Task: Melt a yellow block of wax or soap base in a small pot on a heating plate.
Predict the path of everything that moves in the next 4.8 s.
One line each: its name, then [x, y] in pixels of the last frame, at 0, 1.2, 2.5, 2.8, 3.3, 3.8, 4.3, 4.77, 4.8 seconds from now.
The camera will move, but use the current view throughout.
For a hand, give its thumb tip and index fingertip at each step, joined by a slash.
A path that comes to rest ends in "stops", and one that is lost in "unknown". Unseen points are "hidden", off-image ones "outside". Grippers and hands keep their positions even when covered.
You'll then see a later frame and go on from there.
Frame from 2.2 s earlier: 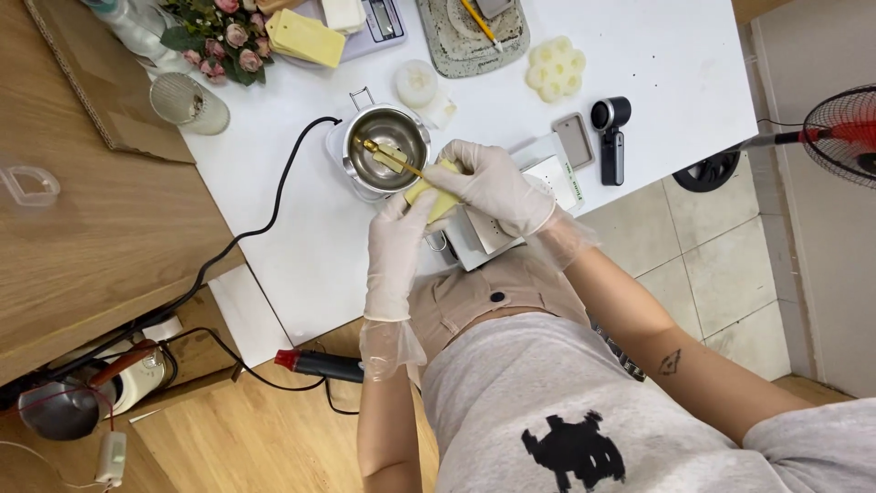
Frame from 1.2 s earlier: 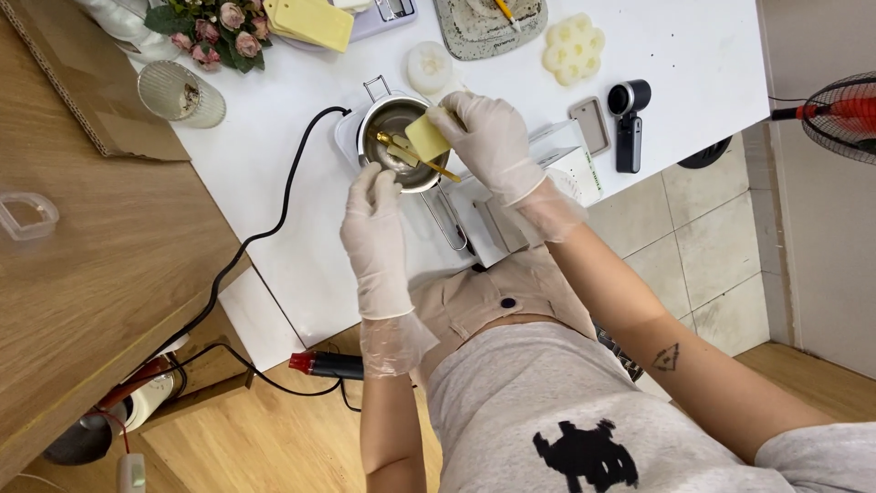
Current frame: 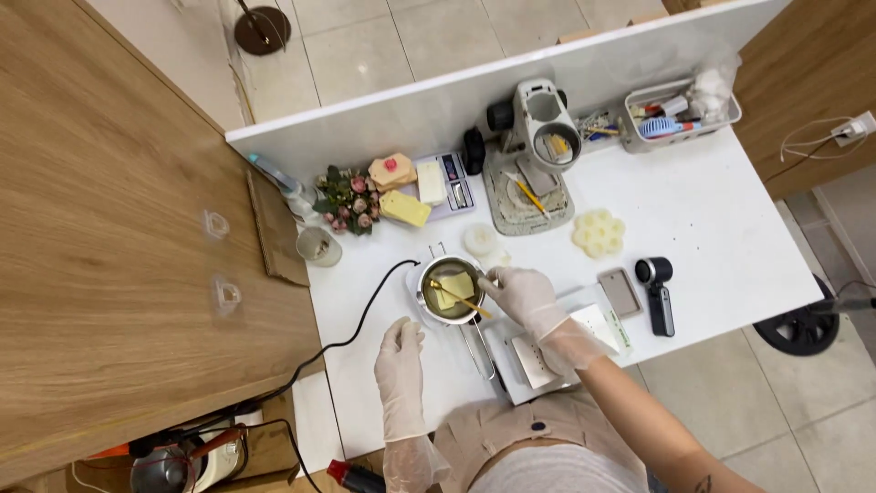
yellow wax block: [454, 288] [452, 306] [445, 294] [453, 296] [447, 290] [444, 292] [441, 297] [443, 301] [448, 302]
left hand: [409, 324]/[408, 317] [441, 360]/[430, 359] [459, 331]/[473, 330] [449, 339]/[461, 332] [446, 336]/[458, 330] stops
right hand: [481, 282]/[491, 281] [456, 291]/[453, 287] [467, 284]/[467, 282] [464, 279]/[465, 282] [455, 281]/[457, 279] stops

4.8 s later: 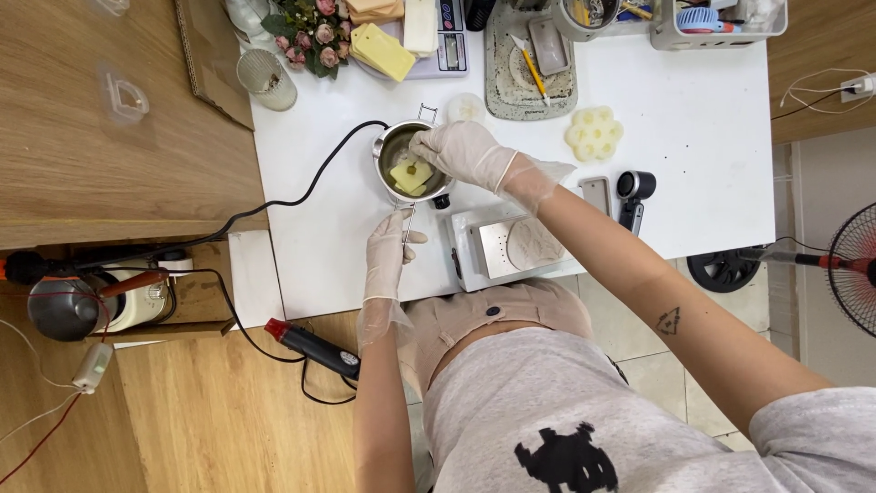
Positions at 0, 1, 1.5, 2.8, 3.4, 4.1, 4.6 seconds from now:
right hand: [417, 150]/[421, 148] [413, 157]/[418, 153] [415, 156]/[418, 153] [424, 159]/[425, 156] [420, 171]/[425, 169] [421, 155]/[425, 151] [420, 154]/[425, 150]

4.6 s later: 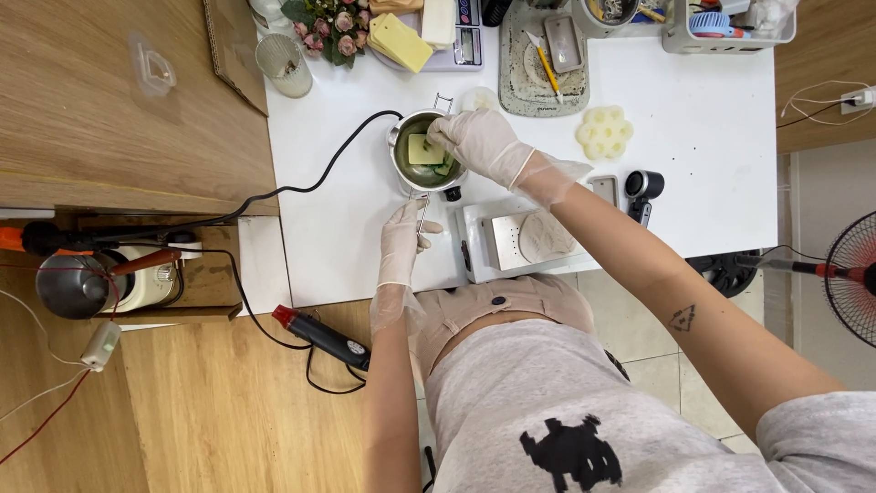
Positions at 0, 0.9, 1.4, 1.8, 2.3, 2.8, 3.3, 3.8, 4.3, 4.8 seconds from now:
yellow wax block: [424, 149] [425, 162] [430, 150] [421, 163] [420, 164] [423, 163] [430, 166] [425, 156] [424, 162] [431, 171]

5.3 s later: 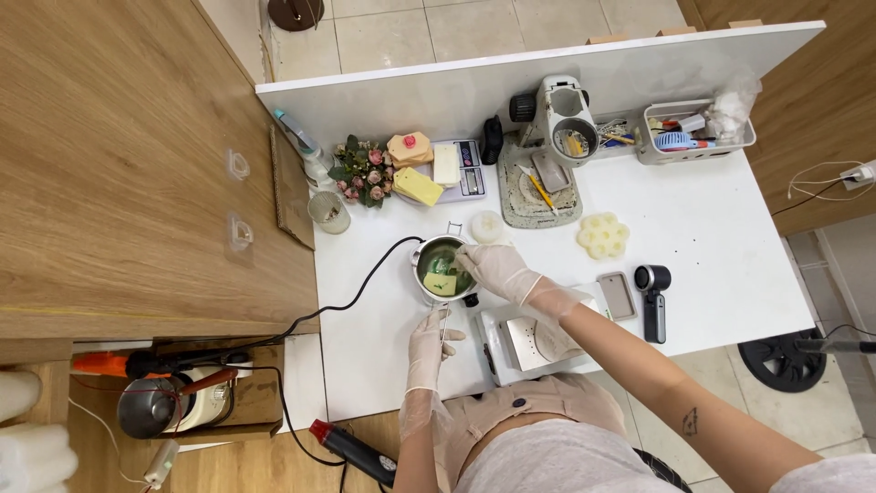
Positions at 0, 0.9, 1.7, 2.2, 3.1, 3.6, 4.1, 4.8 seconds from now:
yellow wax block: [439, 283] [438, 269] [435, 275] [438, 274] [436, 276] [437, 272] [442, 268] [443, 256]
left hand: [436, 312]/[451, 311] [433, 308]/[453, 316] [436, 307]/[462, 333] [439, 310]/[462, 315] stops

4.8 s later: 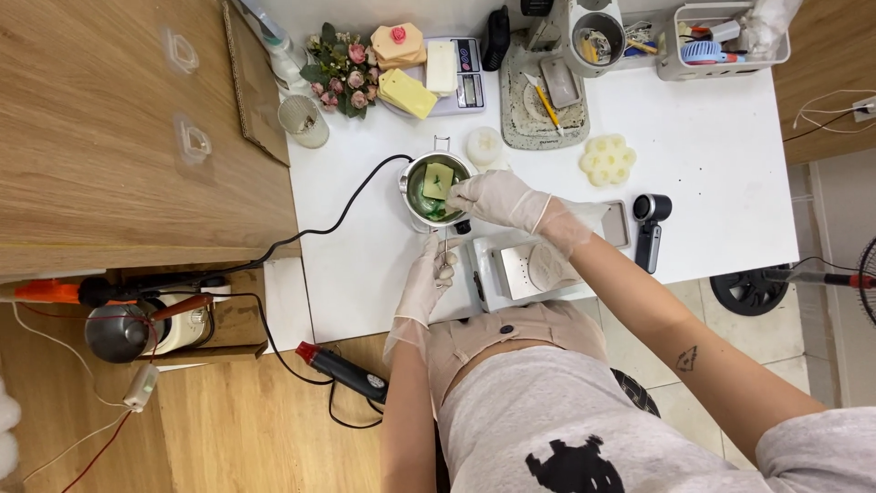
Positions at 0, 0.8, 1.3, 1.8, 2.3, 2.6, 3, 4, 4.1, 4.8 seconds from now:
yellow wax block: [438, 181] [435, 180] [438, 197] [441, 193] [438, 191] [439, 192] [438, 201] [433, 189] stops
small gold spoon: [446, 205] [453, 199] [458, 184] [461, 184] [452, 183] [454, 182] [452, 192] [443, 182] [444, 183] [437, 188]
right hand: [454, 200]/[458, 201] [461, 204]/[462, 202] [472, 181]/[470, 186] [466, 184]/[464, 181] [460, 190]/[462, 187] [462, 185]/[463, 185] [457, 184]/[459, 187] [449, 178]/[455, 176] [448, 178]/[454, 177] [438, 190]/[439, 186]

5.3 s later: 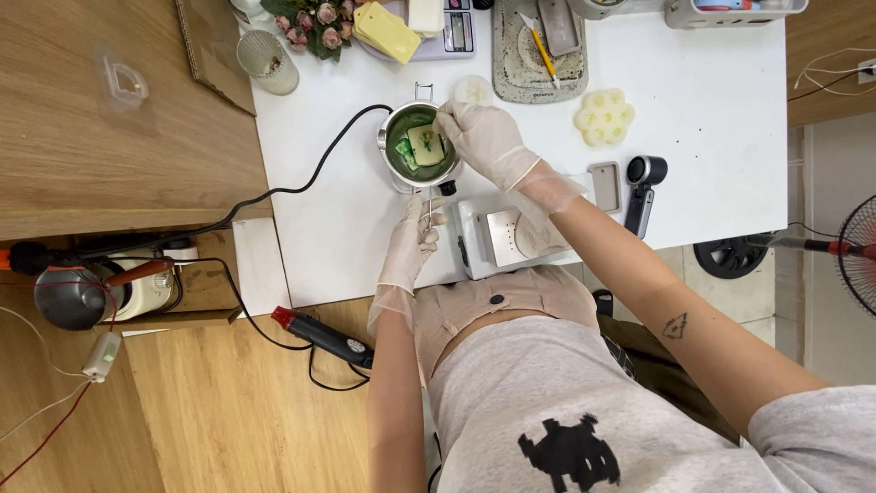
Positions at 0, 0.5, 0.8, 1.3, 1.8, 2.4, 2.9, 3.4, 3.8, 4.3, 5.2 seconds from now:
yellow wax block: [426, 145] [423, 145] [408, 150] [401, 149] [403, 147] [407, 144] [411, 150] stops
right hand: [439, 122]/[440, 129] [449, 127]/[455, 131] [469, 115]/[461, 129] [471, 115]/[462, 130] [490, 116]/[475, 131] [456, 112]/[448, 128] [441, 135]/[440, 140] [437, 140]/[438, 145] [453, 113]/[445, 114] [452, 197]/[467, 183] [452, 194]/[453, 200]

